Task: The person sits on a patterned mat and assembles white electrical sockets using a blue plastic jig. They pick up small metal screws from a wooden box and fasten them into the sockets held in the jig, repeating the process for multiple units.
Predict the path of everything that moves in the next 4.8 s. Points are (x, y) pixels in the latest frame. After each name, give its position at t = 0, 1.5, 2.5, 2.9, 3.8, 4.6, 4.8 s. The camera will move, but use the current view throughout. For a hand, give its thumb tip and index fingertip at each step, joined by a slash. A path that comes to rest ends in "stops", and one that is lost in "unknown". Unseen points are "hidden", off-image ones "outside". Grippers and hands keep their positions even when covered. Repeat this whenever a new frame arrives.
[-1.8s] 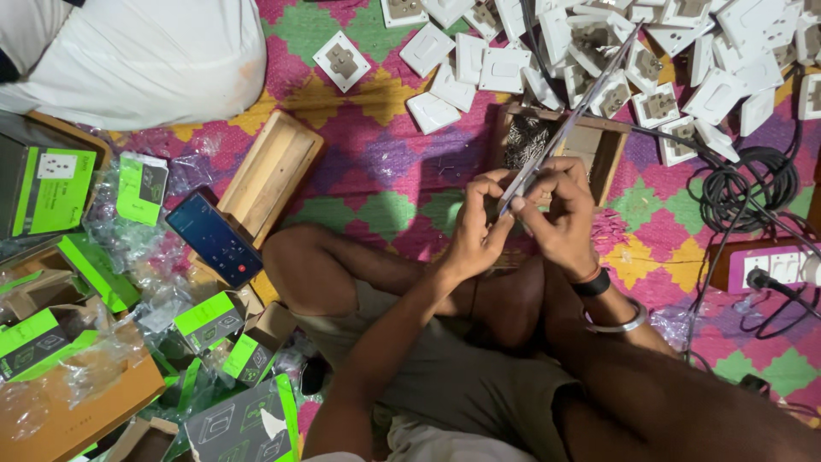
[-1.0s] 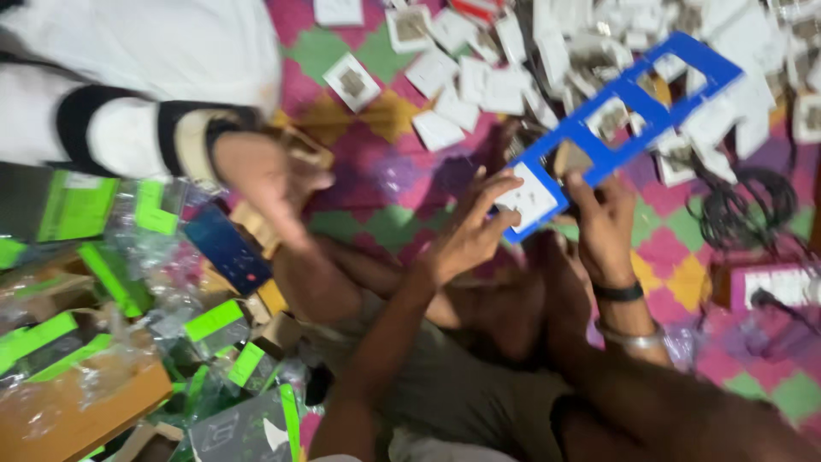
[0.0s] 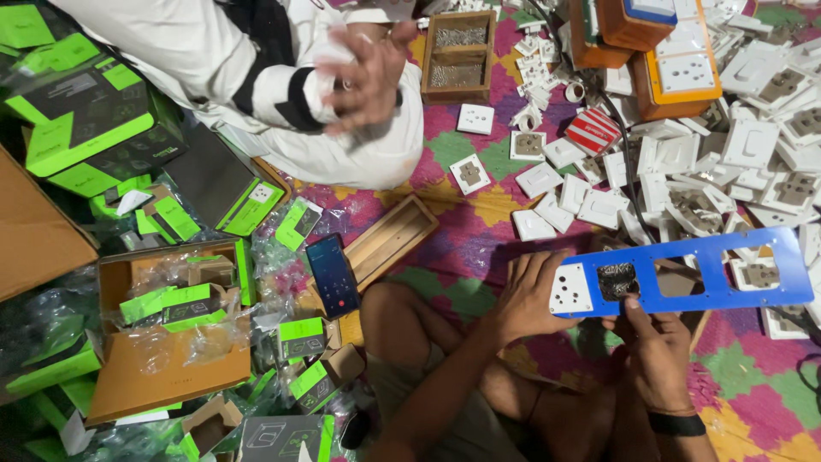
blue plastic plate with one socket fitted: (680, 275) (651, 273) (623, 240) (611, 250) (611, 252) (599, 241) (604, 242)
left hand: (576, 318)/(565, 252) (568, 307)/(548, 245) (575, 286)/(541, 224) (564, 295)/(534, 235) (568, 296)/(534, 234) stops
right hand: (634, 303)/(627, 297) (637, 295)/(631, 291) (640, 293)/(640, 292) (644, 322)/(681, 313) (609, 326)/(614, 315) (726, 272)/(735, 266) (760, 274)/(768, 263)

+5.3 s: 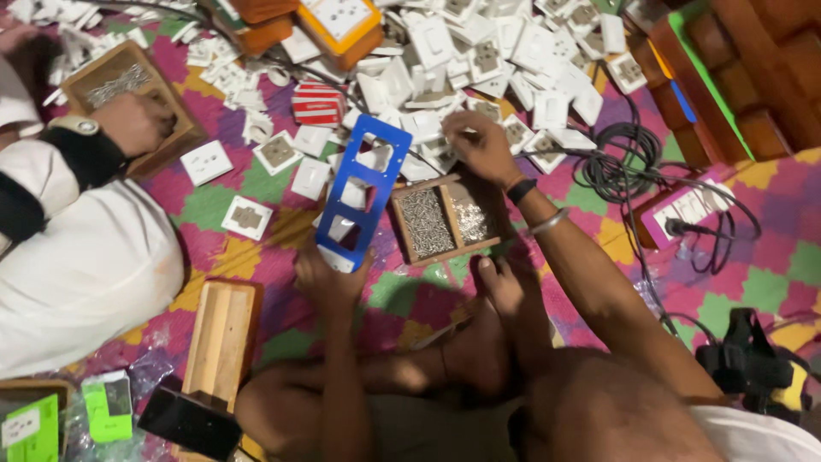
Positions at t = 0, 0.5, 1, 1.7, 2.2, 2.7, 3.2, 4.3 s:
blue plastic plate with one socket fitted: (358, 195) (366, 197) (366, 201) (385, 200) (400, 228) (402, 233) (364, 203) (392, 221)
white five-pin socket: hidden hidden hidden (525, 126) (392, 252) (381, 259) (514, 137) (500, 133)
left hand: (371, 250)/(317, 233) (374, 249)/(321, 229) (377, 251)/(322, 229) (382, 257)/(322, 229) (396, 275)/(336, 231) (398, 285)/(342, 234) (367, 262)/(307, 236) (389, 270)/(329, 238)
right hand: (456, 142)/(452, 133) (523, 138)/(535, 114) (519, 88)/(534, 85) (537, 138)/(536, 118) (402, 241)/(386, 230) (386, 251)/(370, 240) (525, 121)/(518, 110) (416, 241)/(408, 220)

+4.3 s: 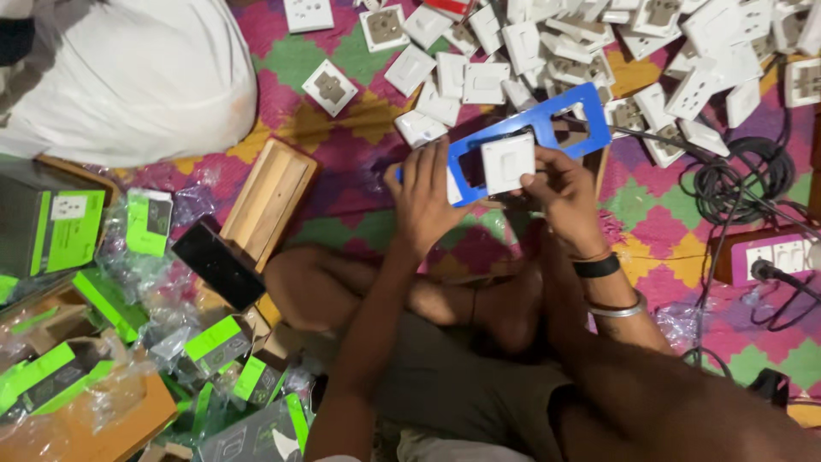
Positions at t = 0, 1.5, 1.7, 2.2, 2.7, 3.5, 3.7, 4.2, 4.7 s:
blue plastic plate with one socket fitted: (513, 146) (490, 149) (498, 153) (499, 157) (507, 152) (502, 152) (505, 151) (502, 151) (509, 156)
white square switch: (508, 163) (465, 169) (473, 170) (477, 172) (485, 168) (481, 167) (482, 167) (481, 170) (487, 173)
left hand: (484, 197)/(441, 139) (475, 193)/(431, 145) (480, 199)/(441, 146) (487, 205)/(447, 148) (486, 204)/(449, 148) (487, 203)/(448, 149) (478, 195)/(455, 148) (480, 199)/(456, 152) (491, 202)/(460, 153)
right hand: (525, 177)/(525, 152) (515, 191)/(519, 191) (507, 191)/(506, 191) (506, 187)/(508, 186) (512, 174)/(520, 172) (510, 179)/(512, 180) (507, 182)/(514, 182) (510, 179)/(515, 180) (522, 176)/(530, 182)

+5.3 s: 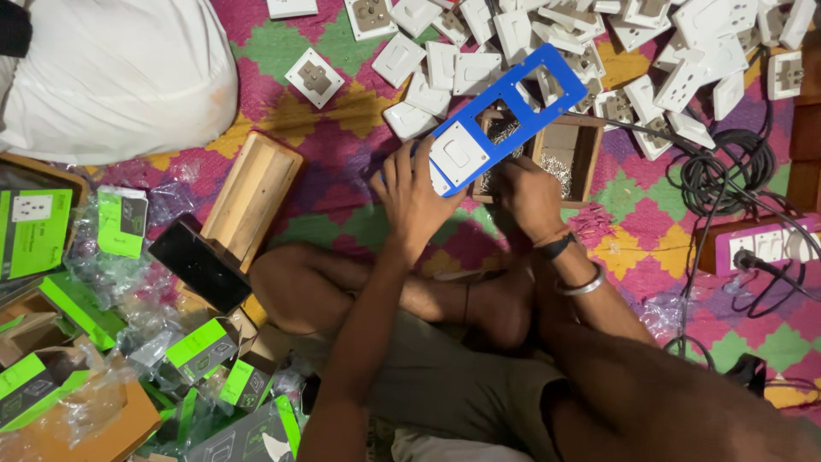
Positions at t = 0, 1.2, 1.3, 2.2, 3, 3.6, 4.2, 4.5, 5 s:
blue plastic plate with one socket fitted: (481, 133) (490, 137) (493, 139) (503, 138) (525, 131) (489, 124) (498, 131) (505, 139) (509, 141)
white square switch: (458, 153) (470, 157) (472, 157) (479, 156) (488, 164) (476, 163) (484, 165) (490, 176) (492, 180)
left hand: (465, 183)/(429, 135) (464, 189)/(441, 139) (466, 191)/(445, 142) (481, 187)/(446, 144) (487, 225)/(507, 166) (457, 207)/(460, 144) (454, 201)/(485, 172) (465, 213)/(483, 158) (466, 214)/(481, 161)
right hand: (496, 180)/(497, 172) (488, 192)/(489, 191) (480, 190)/(482, 194) (473, 183)/(484, 197) (530, 150)/(525, 172) (550, 186)/(548, 175) (540, 168)/(538, 167) (509, 153)/(502, 154) (503, 156)/(501, 155)

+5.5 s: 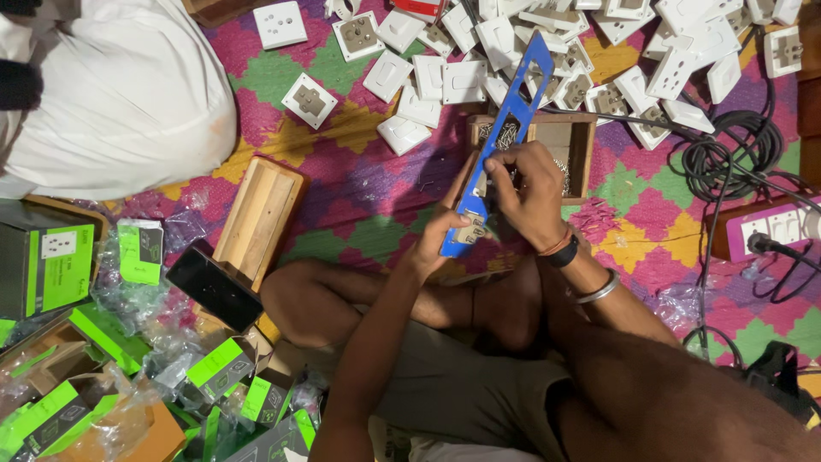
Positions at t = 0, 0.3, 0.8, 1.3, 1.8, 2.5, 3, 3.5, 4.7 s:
blue plastic plate with one socket fitted: (498, 141) (500, 144) (507, 149) (511, 151) (508, 151) (510, 148) (512, 152) stops
left hand: (467, 220)/(474, 161) (469, 224)/(478, 163) (471, 232)/(486, 168) (473, 234)/(487, 167) (474, 233)/(488, 163) (472, 235)/(485, 166) (476, 235)/(488, 166) stops
right hand: (492, 163)/(499, 163) (503, 153)/(507, 165) (510, 154)/(511, 169) (504, 173)/(511, 176) (502, 172)/(506, 175) (509, 177)/(509, 171) (511, 173)/(507, 173) (509, 174)/(512, 171) (513, 175)/(518, 175)

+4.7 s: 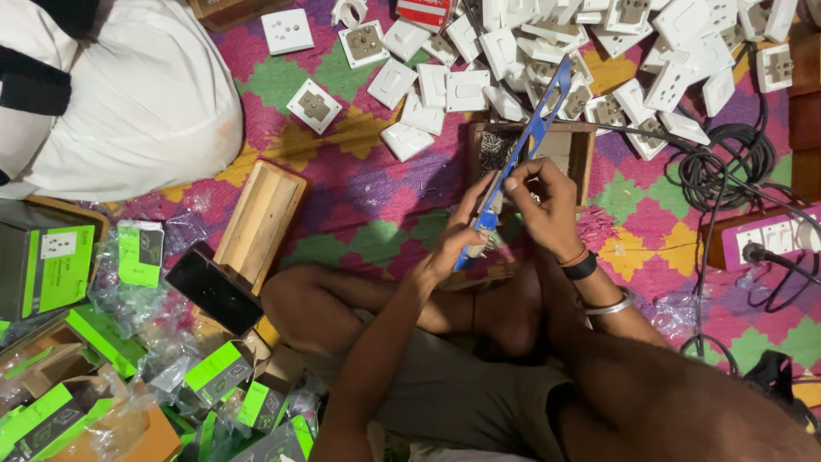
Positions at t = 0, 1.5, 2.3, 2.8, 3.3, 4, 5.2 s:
blue plastic plate with one socket fitted: (516, 159) (487, 148) (489, 154) (499, 154) (495, 156) (496, 156) (508, 165)
white square switch: (494, 201) (477, 184) (478, 189) (488, 187) (485, 190) (486, 191) (491, 203)
left hand: (482, 240)/(493, 172) (459, 226)/(461, 162) (462, 229)/(466, 165) (469, 225)/(475, 163) (468, 227)/(471, 165) (468, 227)/(473, 167) (474, 238)/(486, 176)
right hand: (513, 181)/(518, 181) (546, 192)/(546, 178) (542, 194)/(540, 177) (547, 191)/(544, 179) (543, 194)/(542, 172) (541, 182)/(543, 176) (509, 183)/(512, 182)

